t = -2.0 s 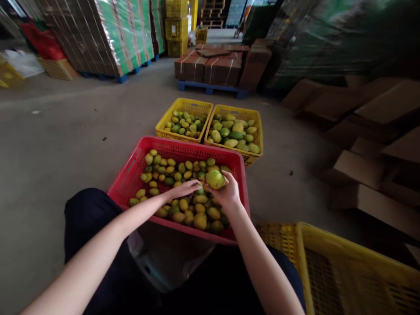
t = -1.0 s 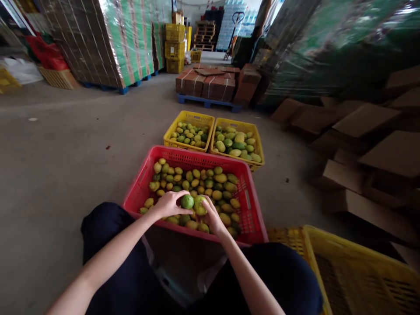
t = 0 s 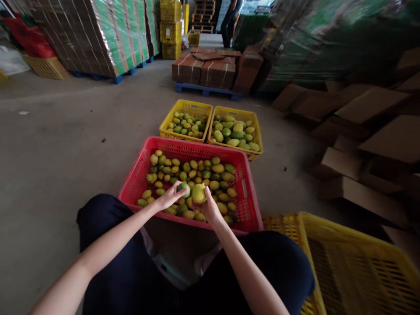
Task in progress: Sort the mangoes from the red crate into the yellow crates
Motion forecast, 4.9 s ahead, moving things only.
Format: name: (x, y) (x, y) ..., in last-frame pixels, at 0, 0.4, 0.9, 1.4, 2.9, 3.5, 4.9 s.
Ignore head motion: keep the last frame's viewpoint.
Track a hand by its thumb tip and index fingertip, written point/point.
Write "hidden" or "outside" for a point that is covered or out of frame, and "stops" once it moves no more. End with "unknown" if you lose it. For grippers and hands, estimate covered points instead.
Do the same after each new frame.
left hand: (188, 188)/(185, 190) (191, 199)/(187, 183) (184, 185)/(183, 177) (185, 187)/(184, 178) (183, 183)/(186, 183) (182, 182)/(186, 181) (192, 203)/(191, 187)
right hand: (203, 186)/(195, 192) (193, 196)/(204, 181) (204, 188)/(204, 182) (192, 197)/(197, 185) (203, 189)/(201, 186) (202, 192)/(197, 186) (194, 199)/(202, 186)

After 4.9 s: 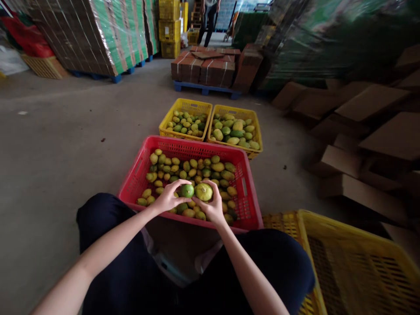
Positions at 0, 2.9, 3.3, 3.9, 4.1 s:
large yellow-green mango: (203, 192) (228, 154) hidden hidden hidden
left hand: (192, 201)/(191, 185) (170, 199)/(172, 201) (172, 200)/(172, 203) (178, 193)/(176, 191) (175, 188)/(175, 183)
right hand: (194, 198)/(203, 184) (235, 149)/(230, 149) (222, 170)/(221, 171) (210, 198)/(210, 194) (209, 195)/(209, 189)

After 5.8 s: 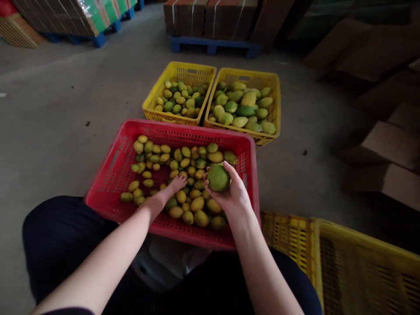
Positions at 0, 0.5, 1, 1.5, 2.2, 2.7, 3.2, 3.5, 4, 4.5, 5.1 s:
large green mango: (219, 178) (214, 174) (181, 202) (164, 214) (173, 209) (178, 208) (173, 212) (161, 220) (152, 215) (166, 176) (189, 188)
small yellow-green mango: hidden (174, 173) (153, 195) (149, 203) (154, 200) (157, 197) (153, 198) (137, 209) (121, 209) (142, 155) (155, 175)
left hand: (184, 186)/(189, 185) (175, 175)/(175, 177) (155, 215)/(153, 188) (152, 215)/(155, 193) (155, 210)/(159, 191) (158, 217)/(159, 189) (154, 219)/(155, 189) (138, 233)/(139, 200) (120, 227)/(131, 198) (132, 155)/(146, 146) (152, 156)/(163, 162)
right hand: (221, 162)/(217, 165) (220, 165)/(212, 165) (168, 213)/(181, 189) (155, 222)/(167, 201) (161, 215)/(176, 197) (162, 218)/(183, 198) (158, 222)/(178, 202) (146, 234)/(165, 208) (137, 227)/(156, 201) (163, 178)/(176, 162) (201, 168)/(191, 169)

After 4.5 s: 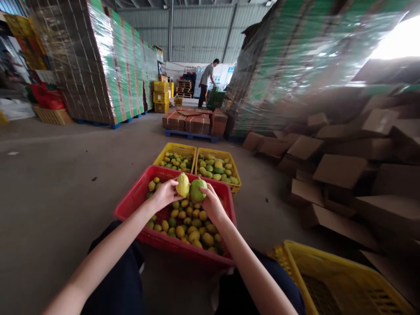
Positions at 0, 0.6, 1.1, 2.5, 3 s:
large green mango: (198, 190) (203, 205) (203, 203) (200, 203) (208, 196)
small yellow-green mango: (182, 185) (182, 201) (187, 201) (184, 197) (193, 193)
left hand: (179, 184)/(184, 181) (179, 190)/(187, 192) (189, 186)/(191, 194) (180, 191)/(185, 193) (198, 199)/(192, 186)
right hand: (200, 188)/(200, 186) (208, 192)/(202, 195) (209, 189)/(199, 194) (204, 195)/(199, 197) (203, 201)/(212, 189)

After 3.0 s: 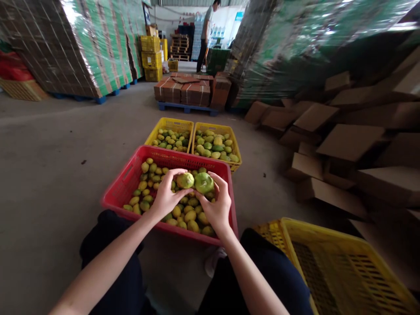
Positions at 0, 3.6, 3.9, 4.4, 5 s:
large yellow mango: hidden (192, 204) (217, 180) (218, 181) (211, 172)
left hand: (192, 188)/(185, 172) (205, 203)/(196, 202) (213, 166)/(209, 175) unknown
right hand: (198, 189)/(209, 175) (211, 193)/(214, 187) (227, 169)/(212, 170) (220, 173)/(220, 175) (210, 165)/(208, 168)

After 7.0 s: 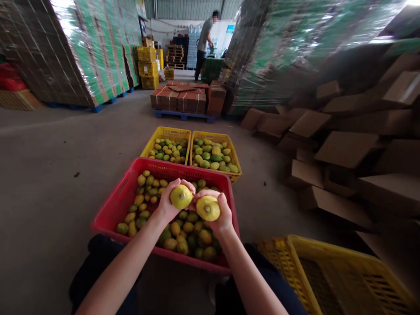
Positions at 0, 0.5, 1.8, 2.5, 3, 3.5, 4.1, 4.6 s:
large yellow mango: (208, 208) (204, 192) (205, 183) (202, 194) (203, 198) (209, 192) (203, 200) (204, 198)
round yellow mango: (181, 197) (180, 184) (181, 177) (176, 188) (176, 187) (176, 186) (179, 193) (179, 192)
left hand: (179, 174)/(188, 192) (178, 176)/(185, 178) (186, 185)/(177, 166) (173, 175)/(183, 179) (174, 176)/(180, 179) (172, 174)/(183, 169) (174, 184)/(176, 174) (174, 183)/(177, 175)
right hand: (219, 192)/(203, 199) (211, 183)/(206, 185) (201, 191)/(212, 177) (208, 179)/(200, 184) (209, 180)/(200, 189) (215, 183)/(206, 177) (211, 188)/(206, 182) (210, 188)/(207, 183)

